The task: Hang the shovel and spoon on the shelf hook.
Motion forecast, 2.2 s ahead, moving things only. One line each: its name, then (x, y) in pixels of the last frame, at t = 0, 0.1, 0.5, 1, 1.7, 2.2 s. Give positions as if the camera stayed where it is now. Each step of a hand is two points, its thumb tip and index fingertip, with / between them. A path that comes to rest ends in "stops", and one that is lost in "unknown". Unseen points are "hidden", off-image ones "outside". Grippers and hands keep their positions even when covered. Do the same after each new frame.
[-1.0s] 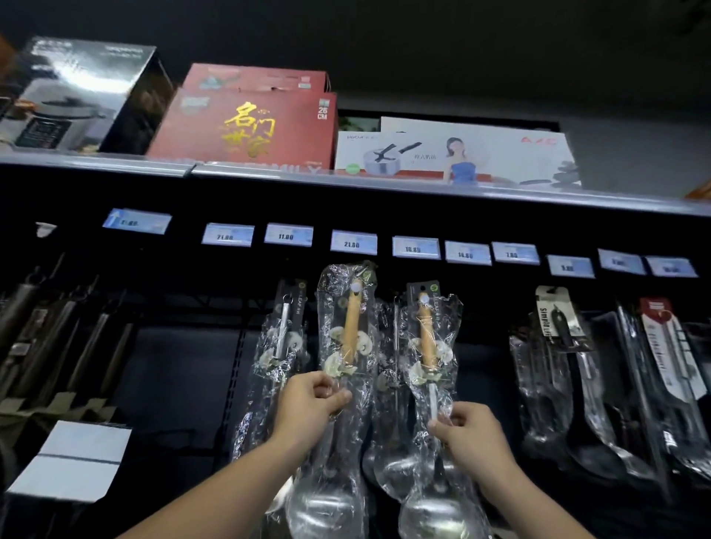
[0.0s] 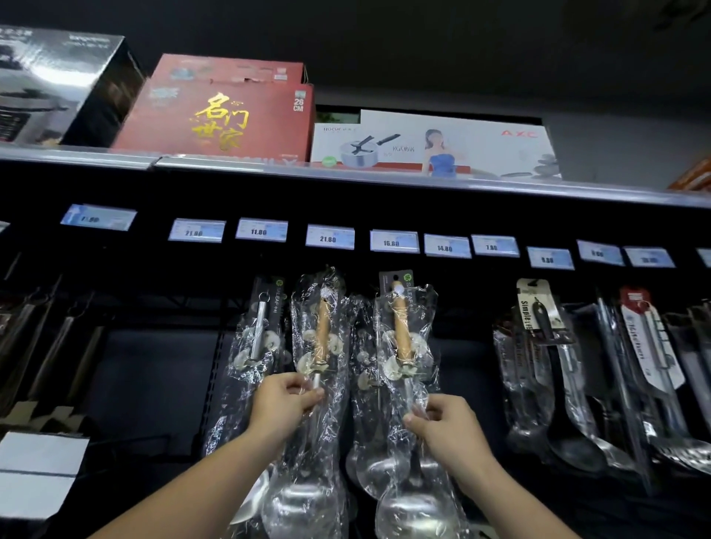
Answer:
plastic-wrapped steel ladle with wooden handle: (411, 409) (411, 407) (404, 405) (400, 406) (385, 400) (387, 399)
left hand: (323, 393)/(315, 391) (324, 393)/(316, 391) (325, 394)/(318, 392) (327, 394)/(319, 391) (326, 396)/(315, 395) (322, 396)/(301, 384)
right hand: (405, 414)/(428, 425) (402, 411)/(427, 420) (397, 405)/(420, 417) (395, 403)/(408, 412) (382, 412)/(390, 404) (386, 410)/(404, 398)

